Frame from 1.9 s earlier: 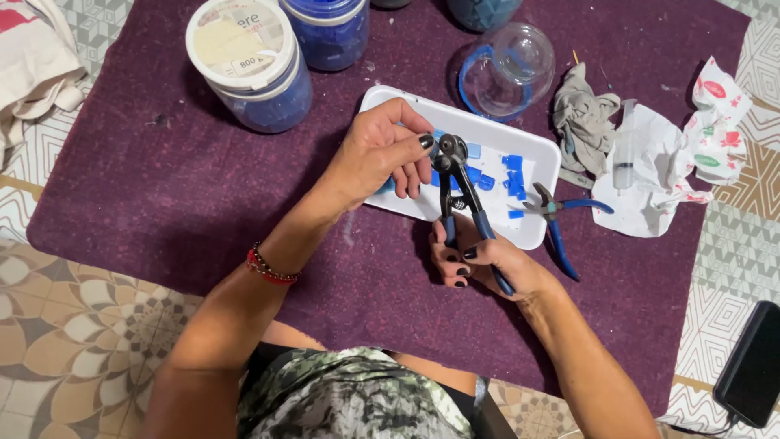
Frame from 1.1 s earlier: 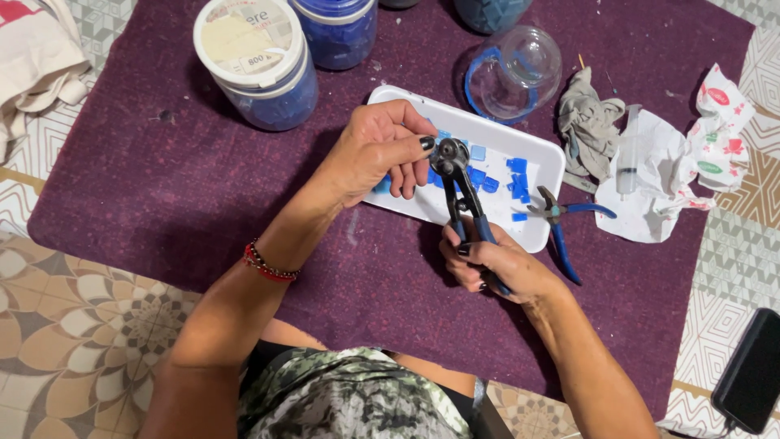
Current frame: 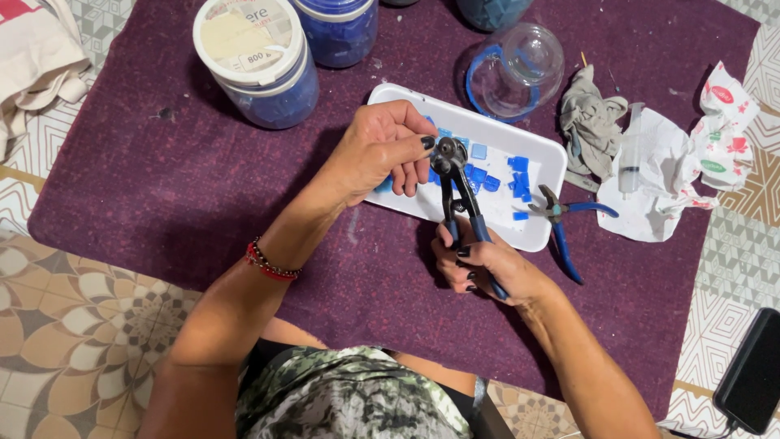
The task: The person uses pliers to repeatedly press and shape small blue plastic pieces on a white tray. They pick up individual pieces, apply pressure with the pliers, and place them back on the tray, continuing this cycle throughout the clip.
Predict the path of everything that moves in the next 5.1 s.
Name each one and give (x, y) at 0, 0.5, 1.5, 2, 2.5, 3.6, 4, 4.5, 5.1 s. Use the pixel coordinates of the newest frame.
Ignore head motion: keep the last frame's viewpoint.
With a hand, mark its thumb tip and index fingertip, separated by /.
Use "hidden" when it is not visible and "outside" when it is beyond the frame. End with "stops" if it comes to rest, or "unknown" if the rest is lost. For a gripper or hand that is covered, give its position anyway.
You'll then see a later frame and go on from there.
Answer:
black wheeled tile nippers with blue handles: (462, 201) (469, 197) (467, 200) (466, 202) (464, 203) (472, 196) (480, 191) (479, 191) (467, 200)
small light blue square tile: (436, 145) (440, 141) (439, 147) (437, 150) (436, 151) (439, 140) (424, 117) (435, 131) (438, 145)
left hand: (433, 144)/(436, 137) (437, 142)/(441, 127) (433, 151)/(434, 134) (433, 153)/(436, 138) (432, 154)/(435, 138) (435, 142)/(442, 120) (427, 117)/(427, 109) (440, 131)/(438, 120) (434, 155)/(436, 134)
right hand: (459, 257)/(441, 242) (472, 252)/(449, 237) (467, 261)/(441, 240) (467, 261)/(442, 244) (468, 265)/(439, 243) (473, 255)/(446, 235) (486, 246)/(455, 226) (483, 246)/(453, 226) (468, 260)/(438, 238)

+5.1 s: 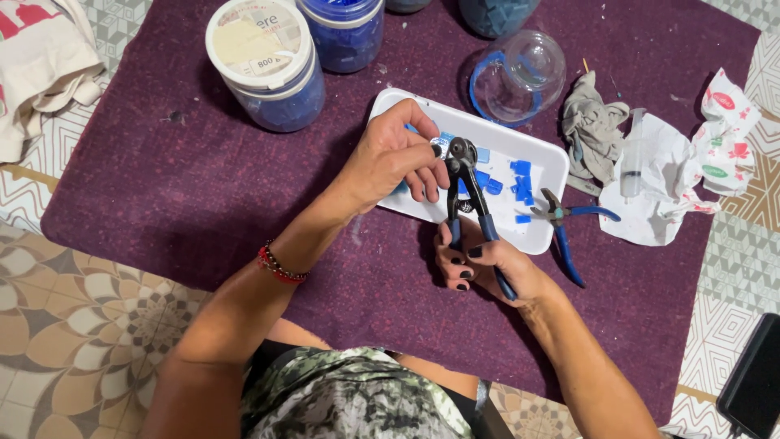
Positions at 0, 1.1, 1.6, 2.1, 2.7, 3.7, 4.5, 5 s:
right hand: (471, 262)/(441, 240) (454, 252)/(445, 247) (459, 256)/(442, 242) (460, 259)/(441, 243) (455, 253)/(445, 246) (470, 263)/(441, 246) (463, 267)/(440, 249) (473, 269)/(445, 250)

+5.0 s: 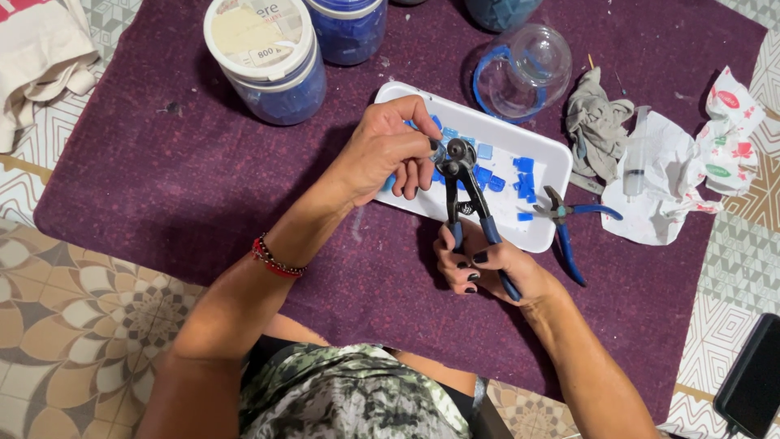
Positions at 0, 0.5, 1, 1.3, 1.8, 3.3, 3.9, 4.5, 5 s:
black wheeled tile nippers with blue handles: (468, 202) (466, 203) (469, 201) (481, 192) (484, 191) (474, 198) stops
small light blue square tile: (439, 151) (439, 152) (439, 150) (444, 124) (455, 134) (450, 143) stops
left hand: (434, 150)/(440, 138) (434, 151)/(441, 139) (434, 151)/(444, 138) (441, 131)/(445, 105) (448, 133)/(449, 124) (448, 148)/(449, 132) stops
right hand: (475, 267)/(447, 247) (470, 266)/(443, 246) (468, 257)/(451, 244) (488, 247)/(459, 232) (490, 244)/(459, 228) (467, 256)/(449, 238) (479, 261)/(452, 239) (478, 269)/(446, 240) (478, 272)/(444, 240)

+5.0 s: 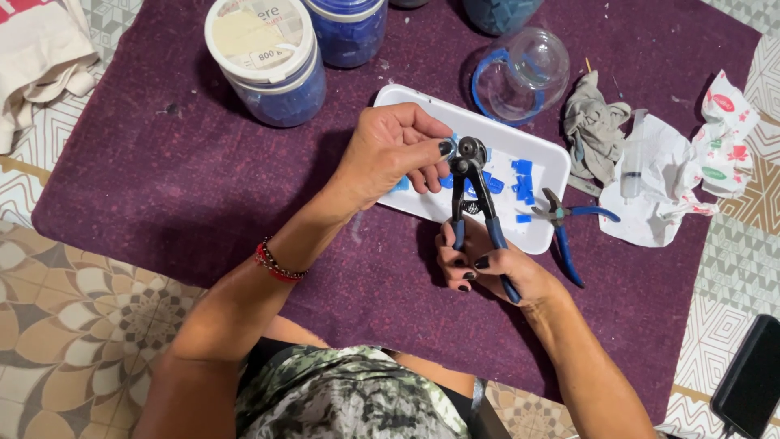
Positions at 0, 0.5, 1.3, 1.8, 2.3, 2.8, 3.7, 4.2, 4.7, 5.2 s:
small light blue square tile: (450, 148) (449, 147) (447, 148) (447, 149) (447, 151) (445, 151) (443, 151) (448, 144) (443, 137) (441, 130)
left hand: (450, 148)/(450, 135) (449, 149)/(449, 137) (447, 147)/(449, 136) (448, 151)/(451, 138) (445, 151)/(450, 138) (444, 152)/(449, 139) (439, 154)/(445, 139) (440, 151)/(451, 126) (436, 141)/(450, 122) (440, 131)/(444, 113)

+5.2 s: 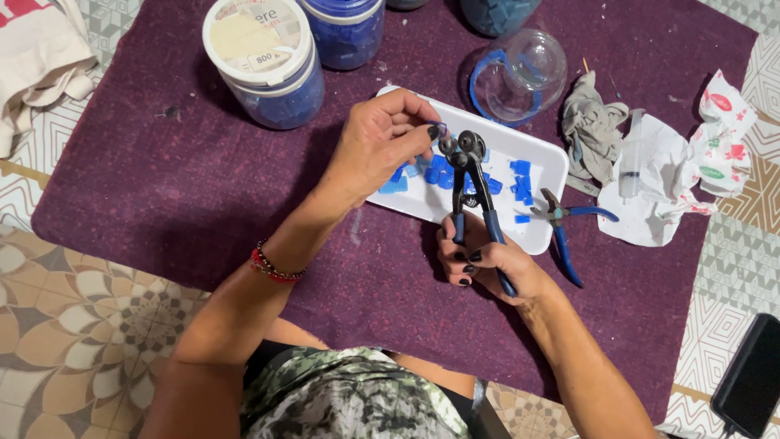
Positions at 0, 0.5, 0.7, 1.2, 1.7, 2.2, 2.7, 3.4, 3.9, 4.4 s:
black wheeled tile nippers with blue handles: (473, 196) (472, 197) (473, 197) (470, 198) (470, 199) (471, 197) (470, 201) (580, 165) (630, 152) (626, 161)
small light blue square tile: (439, 130) (437, 127) (439, 129) (440, 133) (440, 144) (440, 135) (438, 125) (475, 158) (472, 187) (491, 201)
left hand: (438, 131)/(441, 114) (430, 128)/(435, 113) (428, 131)/(431, 97) (432, 137)/(435, 122) (435, 145)/(431, 103) (437, 139)/(445, 123) (429, 123)/(433, 121) (469, 160)/(475, 162) (472, 174)/(465, 184) (488, 186)/(478, 201)
right hand: (474, 267)/(446, 233) (471, 264)/(445, 231) (470, 265)/(444, 232) (470, 266)/(442, 232) (470, 268)/(443, 234) (472, 266)/(444, 232) (473, 267)/(450, 241) (544, 236)/(532, 200) (589, 218)/(580, 177) (591, 209)/(587, 170)

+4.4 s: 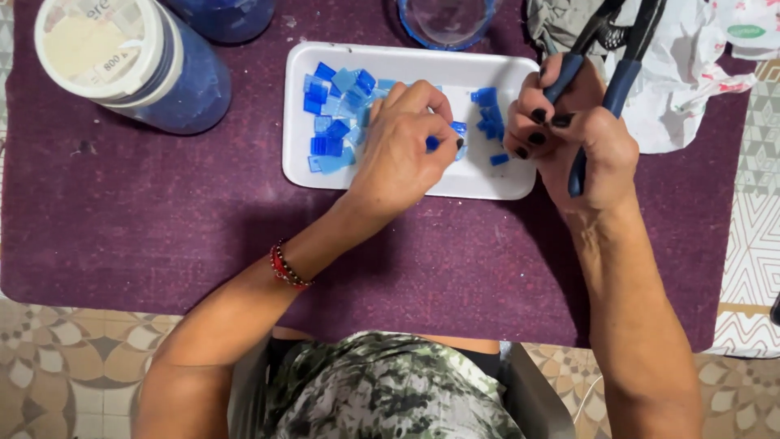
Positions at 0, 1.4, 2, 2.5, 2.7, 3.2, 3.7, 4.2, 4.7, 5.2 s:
black wheeled tile nippers with blue handles: (600, 61) (560, 89) (557, 91) (527, 92) (529, 87) (530, 86) (531, 87) (534, 87) (531, 88) (538, 83)
left hand: (452, 133)/(443, 153) (427, 145)/(437, 157) (407, 151)/(446, 152) (337, 101)/(370, 89) (326, 96)/(356, 87) (344, 103)/(373, 100) (338, 110)/(374, 93) (353, 114)/(379, 92) stops
right hand: (565, 137)/(552, 86) (537, 155)/(528, 134) (539, 159)/(529, 138) (505, 169)/(500, 163) (506, 165)/(502, 147) (509, 166)/(502, 147) (514, 167)/(505, 144) (514, 168)/(508, 142) (513, 168)/(501, 147) (516, 169)/(509, 135)

